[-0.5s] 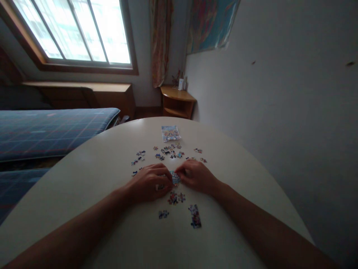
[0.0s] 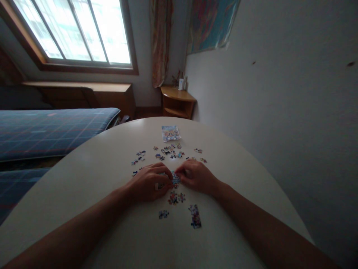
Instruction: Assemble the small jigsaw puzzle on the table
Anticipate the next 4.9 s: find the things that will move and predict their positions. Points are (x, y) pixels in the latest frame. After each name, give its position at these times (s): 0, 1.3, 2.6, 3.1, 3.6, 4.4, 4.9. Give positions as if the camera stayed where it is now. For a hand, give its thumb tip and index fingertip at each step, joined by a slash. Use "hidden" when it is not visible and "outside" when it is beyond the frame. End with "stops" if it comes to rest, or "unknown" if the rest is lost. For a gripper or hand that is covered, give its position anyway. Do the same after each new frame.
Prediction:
dark blue and white jigsaw piece: (141, 153) (141, 153) hidden (151, 157) (155, 155) (155, 155) hidden
dark blue jigsaw piece: (134, 162) (134, 162) hidden hidden (150, 162) (153, 161) (154, 162)
left hand: (170, 184)/(173, 187) (168, 175)/(172, 173) (155, 165)/(159, 152) (144, 170)/(143, 167) (147, 162)/(149, 164) (144, 162)/(152, 159) (154, 164)/(159, 158)
right hand: (180, 175)/(176, 175) (174, 187)/(173, 179) (175, 182)/(173, 178) (188, 161)/(183, 159) (189, 160)/(185, 159) (196, 157)/(189, 152) (186, 163)/(182, 154)

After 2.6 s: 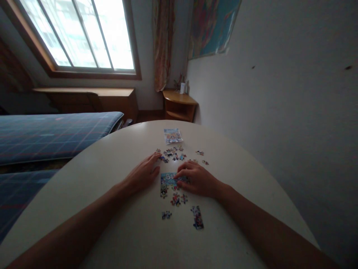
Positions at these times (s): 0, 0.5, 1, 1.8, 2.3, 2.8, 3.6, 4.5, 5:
light blue jigsaw piece: (182, 157) (182, 157) (182, 157) (182, 157) (182, 157) (184, 161) (184, 165) (184, 165) hidden
multicolored jigsaw piece: hidden hidden hidden (191, 159) (191, 159) (191, 160) (194, 161) (183, 161) (172, 177)
left hand: (158, 167)/(162, 155) (148, 172)/(146, 169) (150, 164)/(152, 166) (147, 164)/(155, 161) (157, 166)/(162, 160) (166, 178)/(172, 171) (164, 177)/(173, 174) (166, 172)/(169, 165) (166, 185)/(170, 175)
right hand: (178, 184)/(175, 180) (190, 163)/(185, 162) (191, 162)/(187, 161) (198, 159)/(191, 154) (188, 165)/(184, 156) (188, 162)/(187, 157) (189, 162)/(187, 160) (185, 160)/(183, 160) (173, 177)/(174, 177)

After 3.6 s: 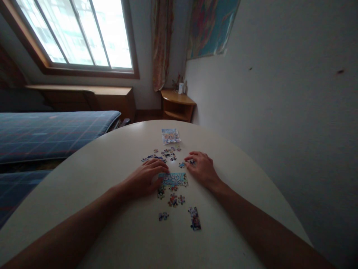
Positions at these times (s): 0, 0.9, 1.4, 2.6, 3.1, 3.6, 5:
multicolored jigsaw piece: (191, 161) (180, 161) (169, 177) (162, 189) (161, 191) (161, 195) (161, 201)
left hand: (161, 178)/(170, 174) (163, 172)/(167, 165) (163, 185)/(167, 175) (161, 191)/(160, 192) (159, 194)/(158, 197) (160, 198)/(160, 200) (159, 202)/(158, 204)
right hand: (187, 162)/(185, 160) (182, 161)/(181, 160) (171, 178)/(172, 177) (172, 185)/(168, 182) stops

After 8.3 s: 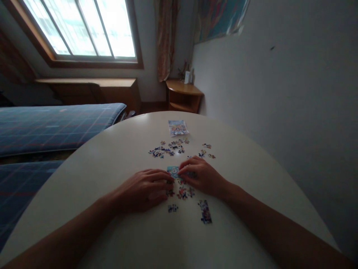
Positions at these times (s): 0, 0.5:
right hand: (180, 176)/(178, 176) (187, 195)/(188, 190)

